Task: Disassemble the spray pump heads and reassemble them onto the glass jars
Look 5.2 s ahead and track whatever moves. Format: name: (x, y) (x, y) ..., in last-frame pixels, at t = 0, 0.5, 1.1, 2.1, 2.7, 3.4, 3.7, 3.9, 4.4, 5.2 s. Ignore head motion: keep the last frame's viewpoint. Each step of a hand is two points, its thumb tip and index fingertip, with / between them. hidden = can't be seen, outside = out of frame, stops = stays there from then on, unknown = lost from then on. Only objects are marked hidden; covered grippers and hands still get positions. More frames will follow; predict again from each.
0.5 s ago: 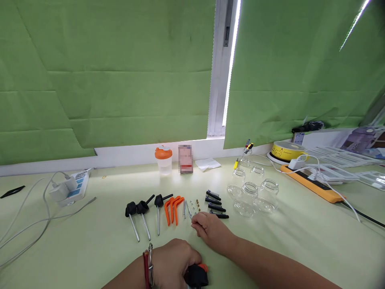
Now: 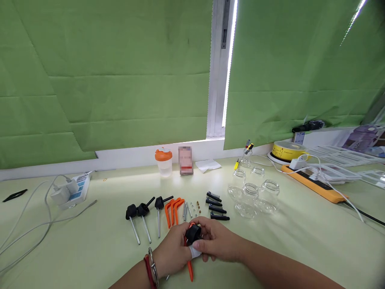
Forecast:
black spray pump head with metal tube: (193, 234) (207, 209) (199, 230) (114, 216) (88, 258) stops
orange trigger lever: (190, 267) (164, 212) (160, 226) stops
left hand: (207, 251)/(207, 244) (171, 206)/(163, 203) (199, 254)/(204, 220) (119, 209)/(112, 213) outside/(176, 253) outside/(181, 257) outside/(183, 256) outside/(184, 245) (151, 209)/(159, 193) (159, 207)/(164, 202)
right hand: (194, 242)/(190, 233) (207, 213)/(204, 203) (197, 235)/(190, 216) (197, 257)/(190, 225) (236, 262)/(235, 225) unknown

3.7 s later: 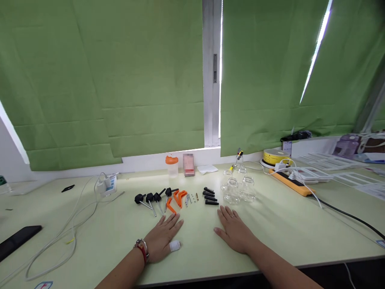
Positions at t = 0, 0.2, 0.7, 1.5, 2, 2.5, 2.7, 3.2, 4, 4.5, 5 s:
black spray pump head with metal tube: (168, 192) (168, 192) (168, 192) (169, 192) (172, 192) (178, 201) (181, 203) stops
left hand: (179, 245)/(185, 222) (181, 239)/(185, 215) (163, 196)/(169, 186) (169, 196)/(173, 193) (180, 191)/(176, 188) (185, 202)/(180, 197) (187, 206)/(185, 199) (180, 194)/(190, 194) (188, 208)/(186, 204) stops
right hand: (215, 228)/(218, 211) (211, 224)/(209, 225) (201, 199)/(197, 200) (200, 202)/(198, 205) (203, 196)/(201, 197) (202, 193)/(204, 197) (202, 194)/(204, 198) (203, 194)/(205, 198) (203, 195)/(205, 200) (203, 196)/(205, 201) (203, 196)/(207, 203)

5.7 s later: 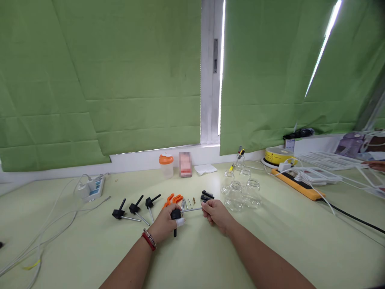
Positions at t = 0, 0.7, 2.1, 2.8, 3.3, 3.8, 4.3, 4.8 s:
right hand: (201, 202)/(205, 211) (200, 204)/(204, 209) (200, 201)/(205, 211) (201, 204)/(199, 203) (202, 203)/(203, 211) (201, 203)/(205, 213) (202, 202)/(204, 213) (203, 198)/(203, 209)

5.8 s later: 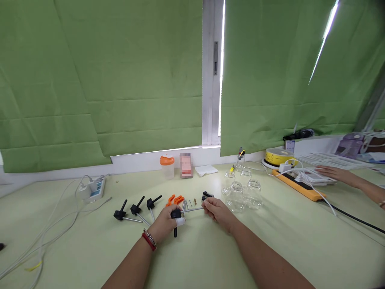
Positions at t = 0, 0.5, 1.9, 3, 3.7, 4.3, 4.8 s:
black spray pump head with metal tube: (176, 214) (176, 213) (176, 214) (177, 215) (155, 206) stops
left hand: (187, 219)/(183, 214) (188, 219)/(184, 215) (186, 220)/(183, 215) (186, 222)/(184, 216) (158, 205)/(155, 204) (156, 202)/(156, 208) (147, 206)/(153, 194)
right hand: (203, 202)/(204, 209) (203, 201)/(206, 213) (203, 200)/(205, 211) (202, 209)/(207, 214) (200, 207)/(202, 216) (199, 214)/(200, 219) (199, 204)/(197, 207)

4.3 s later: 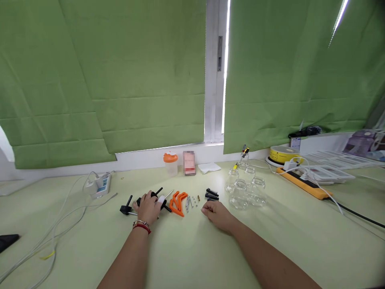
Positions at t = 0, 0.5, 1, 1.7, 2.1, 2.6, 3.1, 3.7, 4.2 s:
black spray pump head with metal tube: (154, 196) (155, 196) (153, 197) (166, 197) (169, 199) (177, 210) (182, 203) (181, 209) (181, 212)
left hand: (160, 198)/(160, 204) (151, 202)/(157, 190) (150, 203)/(157, 195) (175, 196)/(172, 197) (178, 197)/(171, 206) (183, 199)/(173, 212) (189, 213)/(186, 199) (189, 211)/(186, 213) (187, 207)/(185, 215)
right hand: (202, 210)/(204, 215) (203, 201)/(201, 203) (200, 199)/(200, 200) (194, 217)/(193, 221) (199, 214)/(196, 218) (200, 217)/(199, 222) (202, 207)/(203, 213) (205, 203)/(207, 208) (207, 204)/(208, 203)

